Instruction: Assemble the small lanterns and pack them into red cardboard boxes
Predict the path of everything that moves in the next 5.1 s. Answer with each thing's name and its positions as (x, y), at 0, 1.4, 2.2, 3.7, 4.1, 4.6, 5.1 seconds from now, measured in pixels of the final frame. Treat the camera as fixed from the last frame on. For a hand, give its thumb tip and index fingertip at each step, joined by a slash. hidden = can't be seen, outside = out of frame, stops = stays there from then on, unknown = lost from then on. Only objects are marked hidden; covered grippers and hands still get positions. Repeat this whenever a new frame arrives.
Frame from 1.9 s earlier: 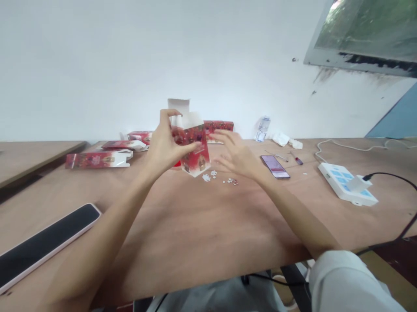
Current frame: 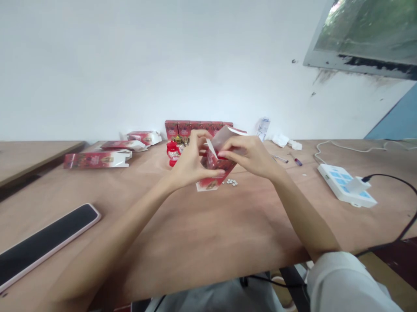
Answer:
red cardboard box: (214, 165) (215, 171) (214, 165) (241, 140) (240, 137) (239, 134) (237, 132)
small red lantern: (222, 159) (224, 169) hidden hidden hidden hidden hidden
left hand: (225, 171)/(214, 139) (222, 182)/(232, 140) (220, 167)/(207, 137) (126, 106)/(104, 82) (127, 107)/(114, 92) (148, 121)/(146, 112) unknown
right hand: (220, 152)/(221, 153) (219, 143)/(212, 129) (225, 143)/(210, 137) (239, 147)/(239, 137) unknown

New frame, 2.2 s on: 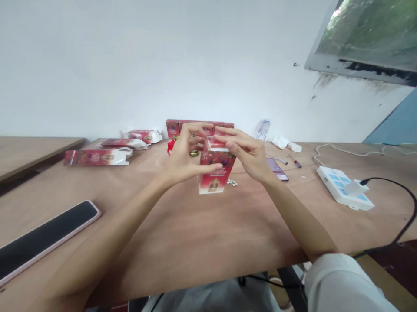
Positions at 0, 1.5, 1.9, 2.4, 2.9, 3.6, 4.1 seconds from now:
red cardboard box: (216, 165) (241, 141) (240, 138) (239, 135) stops
left hand: (221, 167)/(209, 137) (131, 105)/(110, 81) (132, 106)/(120, 91) (153, 120)/(150, 111) unknown
right hand: (228, 144)/(213, 138) (240, 148)/(240, 138) unknown

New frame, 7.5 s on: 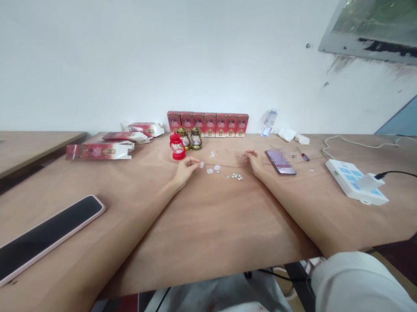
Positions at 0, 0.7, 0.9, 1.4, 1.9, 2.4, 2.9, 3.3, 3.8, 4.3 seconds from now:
small red lantern: (177, 146) (177, 146) (177, 146) (177, 146) (177, 146) (177, 146) (175, 141) (200, 160) (206, 184) (213, 195)
left hand: (202, 165)/(198, 163) (202, 165)/(198, 162) (202, 165)/(198, 162) (200, 164)/(200, 160) (200, 162)/(198, 163) (203, 172)/(203, 166) (192, 154)/(199, 150) (197, 166)/(196, 157) (210, 191)/(207, 174) (217, 200)/(214, 185)
right hand: (246, 154)/(247, 153) (245, 154)/(246, 153) (245, 154)/(246, 153) (245, 155)/(246, 153) (245, 154)/(246, 153) (244, 154)/(245, 153) (240, 165)/(238, 156) (231, 179)/(227, 174) (226, 181)/(227, 183) (224, 196)/(219, 197)

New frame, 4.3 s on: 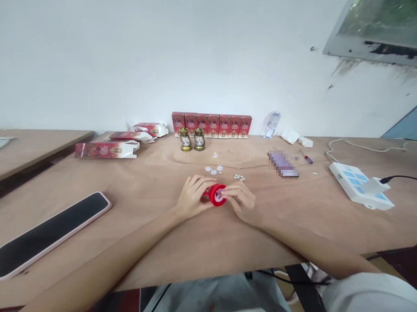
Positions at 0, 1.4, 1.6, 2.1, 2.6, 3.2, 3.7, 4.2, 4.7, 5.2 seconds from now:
small red lantern: (216, 194) (217, 195) (216, 193) (217, 193) (218, 195) (218, 193) (211, 186) (215, 190) (218, 196) (216, 190)
silver button battery: hidden hidden hidden hidden hidden hidden (241, 178) (227, 191) (223, 191) hidden
left hand: (219, 200)/(217, 185) (218, 199)/(216, 186) (218, 198)/(215, 185) (218, 198)/(215, 185) (219, 200)/(217, 186) (218, 199)/(215, 184) (214, 193)/(210, 176) (217, 197)/(215, 180) (221, 202)/(220, 185) (218, 198)/(215, 181)
right hand: (226, 196)/(222, 196) (225, 196)/(221, 197) (225, 195)/(223, 196) (227, 197)/(227, 201) (227, 195)/(223, 194) (231, 191)/(230, 187) (237, 178)/(235, 177) (232, 191)/(229, 190) (229, 193)/(226, 189) (240, 179)/(236, 177)

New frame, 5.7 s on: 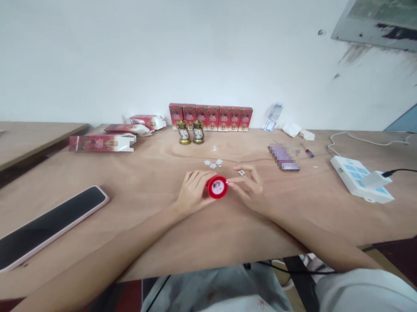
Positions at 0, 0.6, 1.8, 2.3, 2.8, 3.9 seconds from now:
small red lantern: (216, 186) (219, 191) (201, 170) (202, 171) stops
white battery cover: (219, 161) (219, 161) (218, 165) (205, 172) (203, 173) (206, 172)
silver button battery: (227, 182) (221, 189) hidden hidden hidden hidden
left hand: (219, 194)/(216, 177) (221, 196)/(220, 180) (203, 177)/(199, 163) (206, 179)/(200, 164) stops
right hand: (232, 183)/(228, 180) (222, 188)/(226, 179) (222, 161)/(219, 161) (213, 177)/(203, 177) (210, 180)/(202, 180) (209, 179)/(209, 178)

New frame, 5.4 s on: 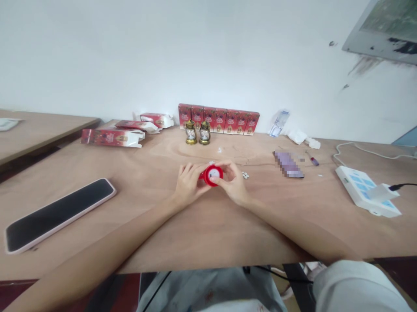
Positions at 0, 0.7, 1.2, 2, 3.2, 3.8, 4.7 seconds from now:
right hand: (211, 179)/(214, 167) (207, 189)/(214, 179) (208, 188)/(215, 181) (221, 176)/(222, 163) (221, 154)/(220, 154) (228, 151)/(228, 156) (220, 174)/(213, 173)

